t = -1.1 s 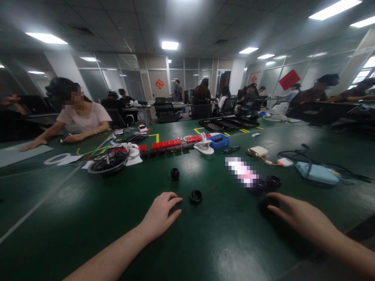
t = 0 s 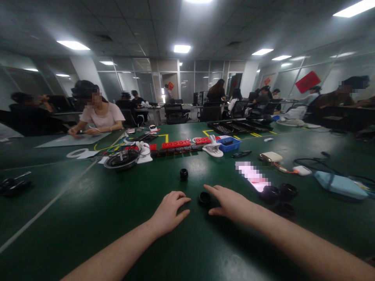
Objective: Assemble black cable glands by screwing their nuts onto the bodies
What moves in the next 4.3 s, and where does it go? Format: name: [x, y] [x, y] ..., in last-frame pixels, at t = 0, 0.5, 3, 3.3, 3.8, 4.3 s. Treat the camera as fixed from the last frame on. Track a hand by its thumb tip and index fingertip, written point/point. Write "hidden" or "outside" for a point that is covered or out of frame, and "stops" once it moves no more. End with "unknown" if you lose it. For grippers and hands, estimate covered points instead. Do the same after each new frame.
black ring nut: [204, 199] [210, 202] [288, 210] stops
left hand: [189, 210]/[192, 200] [189, 211]/[192, 200] [189, 212]/[192, 200] [189, 211]/[192, 200] [188, 212]/[191, 198] [185, 205]/[183, 188]
right hand: [212, 212]/[205, 186] [212, 211]/[205, 198] [287, 209]/[290, 191] [263, 191]/[260, 178] [183, 156]/[184, 158] unknown

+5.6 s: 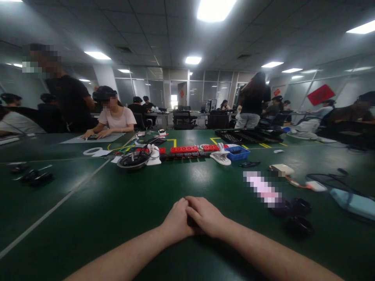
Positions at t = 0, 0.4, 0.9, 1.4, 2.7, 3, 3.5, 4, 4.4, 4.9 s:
black cable gland: hidden [194, 209] [191, 205] [190, 206] [190, 204] [190, 204] [191, 205] [188, 206] [187, 207] [186, 208]
left hand: [203, 232]/[200, 207] [198, 221]/[196, 213] [189, 213]/[191, 207] [188, 212]/[191, 207] [194, 214]/[190, 205] [196, 214]/[189, 205] [190, 213]/[190, 206] stops
right hand: [188, 208]/[184, 202] [189, 206]/[192, 204] [190, 209]/[188, 200] [194, 209]/[188, 201] [197, 204]/[198, 208] [194, 199]/[200, 205] [190, 209]/[191, 200] [193, 206]/[187, 199] [194, 208]/[185, 200] [194, 211]/[184, 206]

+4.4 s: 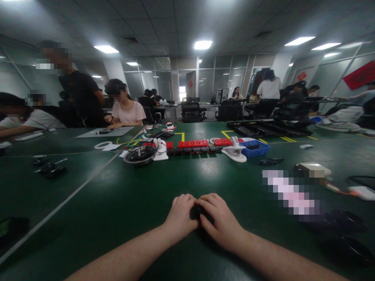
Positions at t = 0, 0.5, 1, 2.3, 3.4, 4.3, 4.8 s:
right hand: [204, 215]/[193, 205] [204, 220]/[192, 212] [206, 220]/[196, 215] [207, 219]/[193, 209] [205, 209]/[207, 209] [201, 215]/[198, 203] [205, 217]/[195, 203]

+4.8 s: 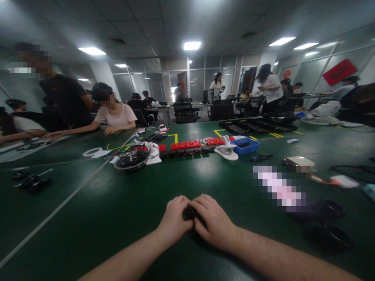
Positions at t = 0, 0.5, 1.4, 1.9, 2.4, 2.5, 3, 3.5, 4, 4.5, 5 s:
left hand: [191, 218]/[193, 210] [190, 218]/[193, 210] [197, 220]/[192, 209] [199, 223]/[192, 210] [196, 220]/[191, 212] [195, 220]/[191, 212] [194, 222]/[194, 213] [192, 221]/[194, 213] [191, 219]/[192, 212] [192, 217]/[190, 210] [194, 216]/[191, 210]
right hand: [197, 219]/[187, 205] [198, 223]/[186, 215] [199, 211]/[203, 216] [198, 205]/[196, 208] [190, 222]/[192, 208] [189, 224]/[192, 208] [192, 220]/[193, 209] [194, 219]/[191, 209] [197, 223]/[186, 212] [199, 221]/[192, 219] [199, 212]/[201, 213]

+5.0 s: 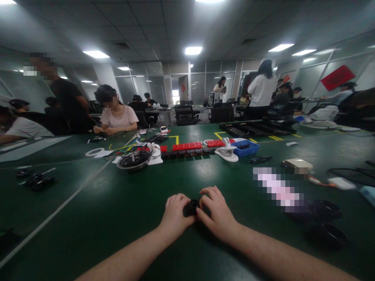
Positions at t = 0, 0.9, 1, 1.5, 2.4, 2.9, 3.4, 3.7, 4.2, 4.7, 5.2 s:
left hand: [196, 214]/[193, 208] [201, 221]/[195, 209] [201, 221]/[195, 209] [197, 219]/[195, 209] [194, 218]/[194, 211] [192, 216]/[192, 207] [196, 215]/[191, 209] [198, 217]/[191, 209] [194, 217]/[192, 213] stops
right hand: [200, 209]/[202, 211] [200, 202]/[197, 204] [200, 203]/[197, 204] [195, 216]/[194, 206] [192, 223]/[188, 216] [195, 221]/[194, 222] [198, 210]/[202, 212] [197, 208]/[200, 204] [192, 215]/[196, 207] [196, 216]/[192, 209] [196, 222]/[189, 213]

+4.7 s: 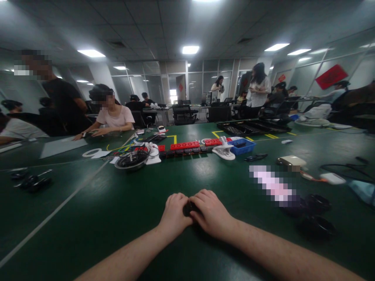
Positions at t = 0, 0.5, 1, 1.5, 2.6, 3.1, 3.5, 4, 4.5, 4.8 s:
right hand: [194, 212]/[189, 206] [194, 218]/[187, 210] [195, 216]/[194, 217] [196, 205]/[200, 208] [194, 213]/[192, 204] [194, 216]/[187, 207] [194, 222]/[190, 220] [197, 214]/[195, 217] [192, 208]/[197, 204] [193, 209]/[191, 201]

